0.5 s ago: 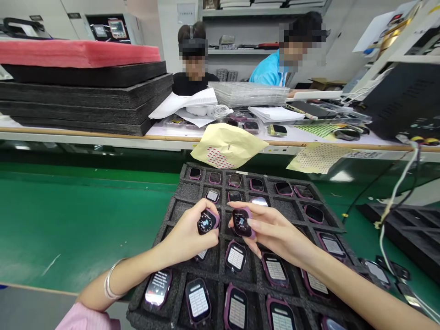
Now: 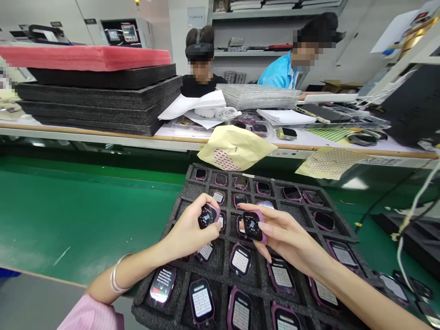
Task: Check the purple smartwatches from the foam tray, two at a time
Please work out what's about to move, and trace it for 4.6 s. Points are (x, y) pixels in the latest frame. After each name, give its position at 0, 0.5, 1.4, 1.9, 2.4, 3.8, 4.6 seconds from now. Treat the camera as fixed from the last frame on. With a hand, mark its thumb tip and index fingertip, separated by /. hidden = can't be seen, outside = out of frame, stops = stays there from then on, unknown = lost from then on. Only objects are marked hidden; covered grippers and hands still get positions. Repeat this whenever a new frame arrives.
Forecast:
purple smartwatch: (208, 215) (213, 221) (194, 206) (225, 220) (228, 222) (191, 217) (195, 219)
purple smartwatch: (253, 225) (255, 231) (262, 228) (258, 223) (258, 228) (298, 217) hidden
purple smartwatch: (241, 200) (241, 200) (241, 200) (241, 200) (241, 200) (241, 200) (252, 198)
purple smartwatch: (265, 205) (265, 205) (265, 205) (265, 205) (265, 205) (265, 205) (283, 205)
left hand: (216, 225)/(217, 216) (217, 228)/(218, 219) (205, 210)/(200, 203) (224, 228)/(231, 208) (227, 231)/(235, 212) (193, 224)/(194, 208) (262, 203)/(251, 202)
right hand: (259, 225)/(241, 204) (258, 230)/(239, 209) (267, 228)/(247, 205) (259, 226)/(246, 201) (258, 228)/(245, 203) (305, 221)/(293, 209) (287, 204)/(287, 208)

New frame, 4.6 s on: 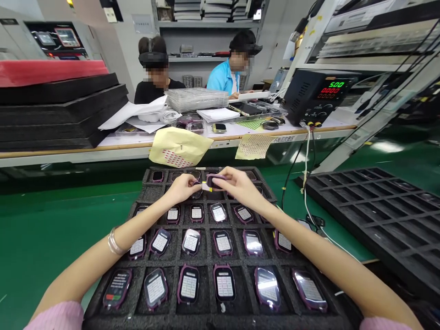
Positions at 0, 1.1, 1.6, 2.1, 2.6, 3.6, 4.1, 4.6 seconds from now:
purple smartwatch: (197, 182) (191, 198) (191, 201) (191, 202) (190, 202) (183, 199) (193, 199) (194, 203)
purple smartwatch: (214, 182) (213, 193) (218, 198) (216, 201) (216, 204) (222, 200) (217, 198) (219, 202)
left hand: (204, 185)/(196, 186) (201, 201)/(200, 189) (199, 203)/(200, 190) (198, 206)/(202, 192) (196, 205)/(200, 191) (192, 202)/(194, 188) (198, 206)/(198, 188) (196, 208)/(199, 191)
right hand: (213, 180)/(216, 183) (215, 198)/(206, 185) (224, 199)/(207, 184) (221, 202)/(206, 189) (222, 205)/(206, 191) (226, 203)/(210, 188) (220, 197)/(207, 185) (215, 214)/(209, 191)

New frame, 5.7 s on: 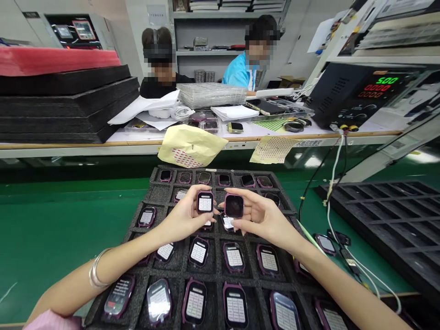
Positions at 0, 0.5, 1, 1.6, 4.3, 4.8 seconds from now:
purple smartwatch: (205, 203) (201, 193) stops
purple smartwatch: (234, 205) (240, 200) (233, 176) (217, 182) (222, 176) (212, 189)
purple smartwatch: (166, 176) (168, 173) (169, 171) (168, 174) (165, 177) (176, 193)
left hand: (214, 212)/(211, 189) (194, 184)/(190, 178) (178, 170)/(174, 173) (180, 178)/(181, 167) (175, 181)/(174, 167) (178, 196)/(183, 179)
right hand: (232, 221)/(226, 189) (241, 197)/(232, 183) (237, 173)/(228, 162) (219, 180)/(211, 171) (223, 170)/(215, 162) (212, 190)/(204, 174)

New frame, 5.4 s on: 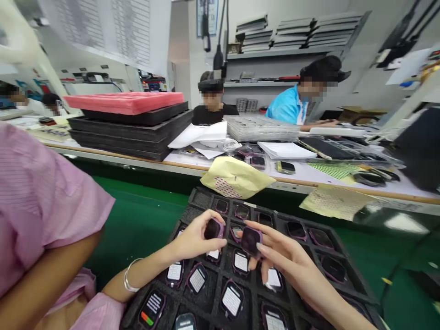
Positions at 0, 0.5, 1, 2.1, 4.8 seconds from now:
left hand: (226, 241)/(223, 224) (226, 237)/(225, 217) (222, 237)/(224, 217) (221, 235)/(225, 218) (230, 247)/(233, 230)

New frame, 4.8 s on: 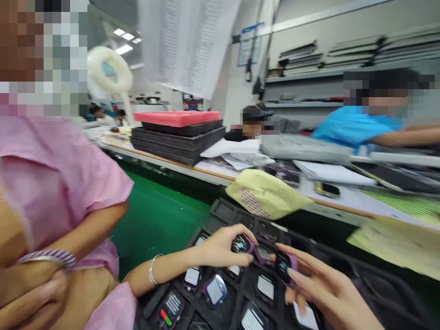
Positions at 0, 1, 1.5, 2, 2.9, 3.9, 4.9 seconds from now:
purple smartwatch: (286, 266) (292, 277) (292, 277) (291, 275) (287, 276) (283, 273) (283, 280)
left hand: (253, 260)/(257, 245) (242, 258)/(250, 246) (241, 257)/(249, 244) (246, 256)/(248, 236) (252, 259)/(256, 242) (245, 259)/(247, 242) (239, 257)/(247, 244)
right hand: (289, 266)/(274, 246) (291, 279)/(275, 255) (292, 279)/(277, 253) (297, 277)/(280, 250) (286, 276)/(276, 249) (283, 272)/(270, 251) (284, 282)/(271, 257)

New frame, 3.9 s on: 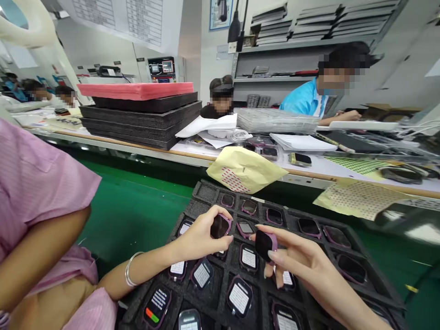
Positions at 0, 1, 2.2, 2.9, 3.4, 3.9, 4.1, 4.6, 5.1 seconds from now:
purple smartwatch: (265, 245) (265, 250) (265, 244) (269, 251) (265, 246) (261, 242) (261, 246) (262, 250) (280, 243)
purple smartwatch: (220, 226) (218, 229) (228, 231) (233, 239) (223, 218) (219, 225) (221, 232) (219, 232) (211, 220)
left hand: (230, 238)/(231, 221) (224, 237)/(231, 223) (231, 243)/(238, 219) (237, 246)/(244, 228) (234, 235)/(233, 216) (228, 238)/(229, 224) (230, 242)/(234, 227) (228, 241)/(232, 230) (218, 226)/(223, 214)
right hand: (267, 246)/(253, 224) (267, 253)/(253, 230) (267, 250)/(255, 224) (266, 250)/(255, 223) (179, 215)/(175, 196) (265, 247)/(252, 227) (262, 247)/(250, 226) (265, 251)/(251, 225) (284, 246)/(269, 221)

